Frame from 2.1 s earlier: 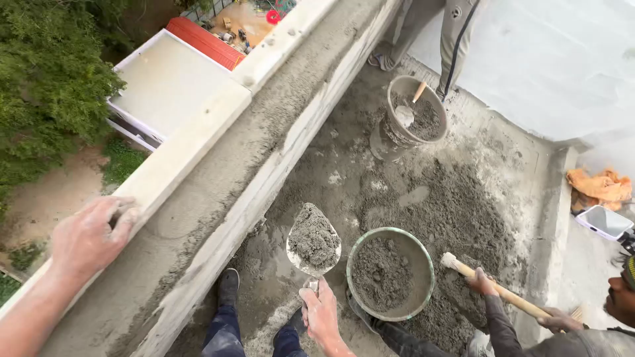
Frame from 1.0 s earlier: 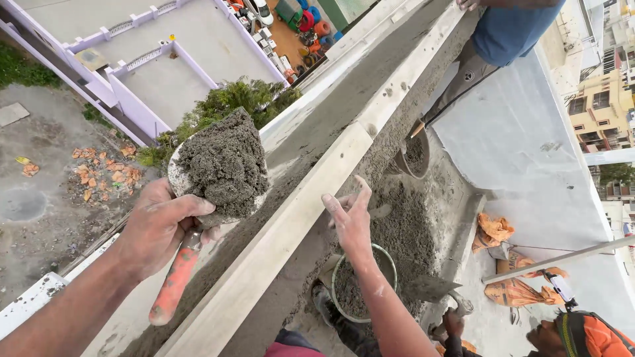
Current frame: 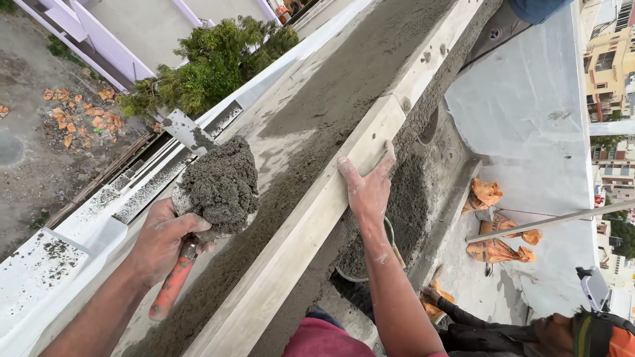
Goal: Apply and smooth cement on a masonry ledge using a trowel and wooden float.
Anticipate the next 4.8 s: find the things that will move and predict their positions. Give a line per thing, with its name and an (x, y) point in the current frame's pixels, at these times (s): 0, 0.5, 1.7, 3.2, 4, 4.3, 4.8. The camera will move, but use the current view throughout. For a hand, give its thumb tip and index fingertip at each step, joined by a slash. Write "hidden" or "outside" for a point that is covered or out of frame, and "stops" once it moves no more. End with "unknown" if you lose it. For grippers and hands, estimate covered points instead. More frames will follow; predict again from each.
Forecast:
orange-handled trowel: (200, 220) (205, 226) (214, 230) (234, 202) (322, 142) (328, 149) (335, 99)
left hand: (205, 221)/(209, 215) (210, 226)/(213, 223) (219, 230)/(219, 229) (243, 201)/(235, 204) (304, 158)/(305, 158) (304, 165)/(309, 165) (320, 115)/(317, 119)
right hand: (341, 161)/(390, 143) (341, 162)/(389, 141) (342, 160)/(388, 140) (351, 157)/(384, 144) (358, 155)/(378, 138) stops

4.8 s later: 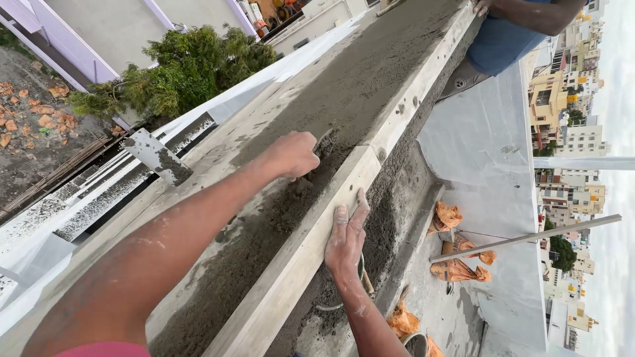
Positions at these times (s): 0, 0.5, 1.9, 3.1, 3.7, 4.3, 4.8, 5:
orange-handled trowel: (319, 147) (334, 164) (306, 167) (293, 172) (284, 200) (304, 180) (301, 152) (314, 150)
left hand: (304, 162)/(299, 165) (314, 181)/(316, 177) (300, 181)/(296, 171) (274, 185)/(276, 185) (265, 214)/(279, 198) (285, 194)/(288, 192) (291, 165)/(293, 155) (299, 164)/(301, 161)

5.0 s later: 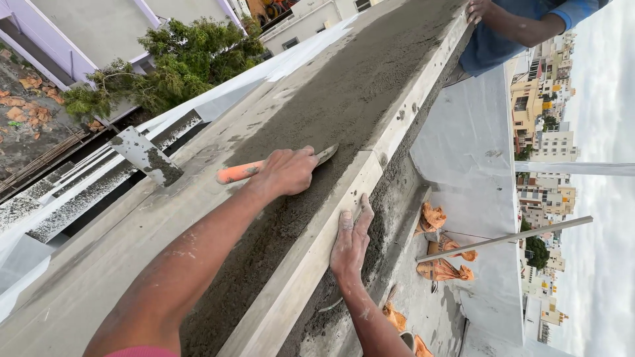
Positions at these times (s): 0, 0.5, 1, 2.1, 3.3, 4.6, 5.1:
orange-handled trowel: (317, 157) (302, 204) (268, 270) (301, 334) (321, 312) (311, 163) (233, 198)
left hand: (303, 170)/(304, 167) (278, 222)/(298, 205) (256, 301)/(270, 262) (331, 302)/(334, 290) (327, 295)/(325, 292) outside outside
right hand: (349, 210)/(364, 192) (352, 216)/(367, 200) (346, 232)/(371, 212) (307, 348)/(298, 353) (333, 326)/(326, 335) (336, 164)/(337, 164) (252, 194)/(249, 197)

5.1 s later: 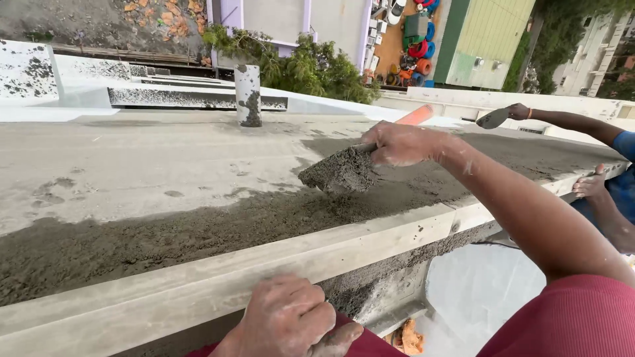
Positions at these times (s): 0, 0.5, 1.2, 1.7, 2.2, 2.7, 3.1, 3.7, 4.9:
orange-handled trowel: (359, 154) (347, 193) (405, 197) (389, 196) (405, 162) (401, 190) (405, 183) (348, 215) (383, 170)
left hand: (355, 333)/(316, 331) (364, 315)/(330, 308) (367, 312)/(336, 308) (373, 312)/(336, 306) (371, 312)/(330, 310) (368, 310)/(332, 305) (371, 313)/(333, 311) (375, 311)/(337, 304) (372, 317)/(333, 313)
right hand: (377, 163)/(370, 164) (375, 202)/(352, 199) (424, 207)/(394, 200) (413, 208)/(373, 194) (420, 174)/(412, 161) (413, 202)/(382, 184) (420, 193)/(402, 182) (369, 231)/(336, 210) (398, 179)/(385, 169)

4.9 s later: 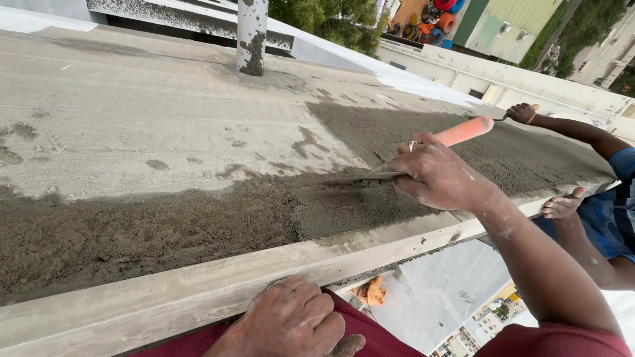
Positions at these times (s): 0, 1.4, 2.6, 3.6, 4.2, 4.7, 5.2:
orange-handled trowel: (385, 174) (464, 337) (196, 355) (232, 315) (246, 319) (215, 342) outside
left hand: (356, 346)/(313, 336) (351, 334)/(324, 339) unknown
right hand: (399, 186)/(387, 173) outside/(460, 328) (196, 354)/(191, 353) (221, 318)/(225, 314) (234, 320)/(238, 313) (207, 348)/(214, 345) outside

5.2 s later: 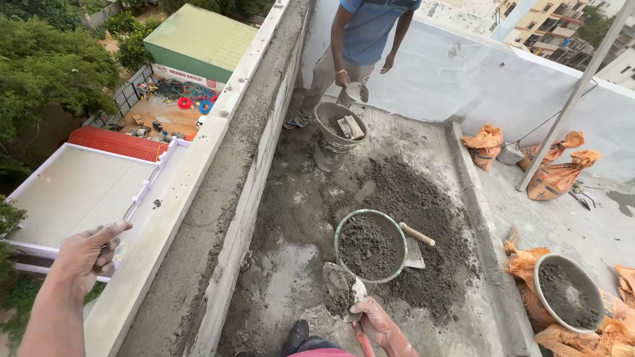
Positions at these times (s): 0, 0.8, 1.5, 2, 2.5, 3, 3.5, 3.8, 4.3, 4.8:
orange-handled trowel: (349, 302) (347, 306) (345, 291) (316, 251) (217, 214) (128, 249) (156, 250) (174, 255) (179, 244) (183, 223)
left hand: (121, 226)/(128, 231) (121, 214)/(134, 217) unknown
right hand: (354, 308)/(355, 306) (355, 307)/(355, 307) (349, 294)/(349, 291) (325, 252)/(315, 244) (227, 208)/(217, 209) (140, 243)/(140, 239) (160, 241)/(155, 248) (178, 236)/(172, 264) (189, 229)/(177, 253) (191, 214)/(185, 226)

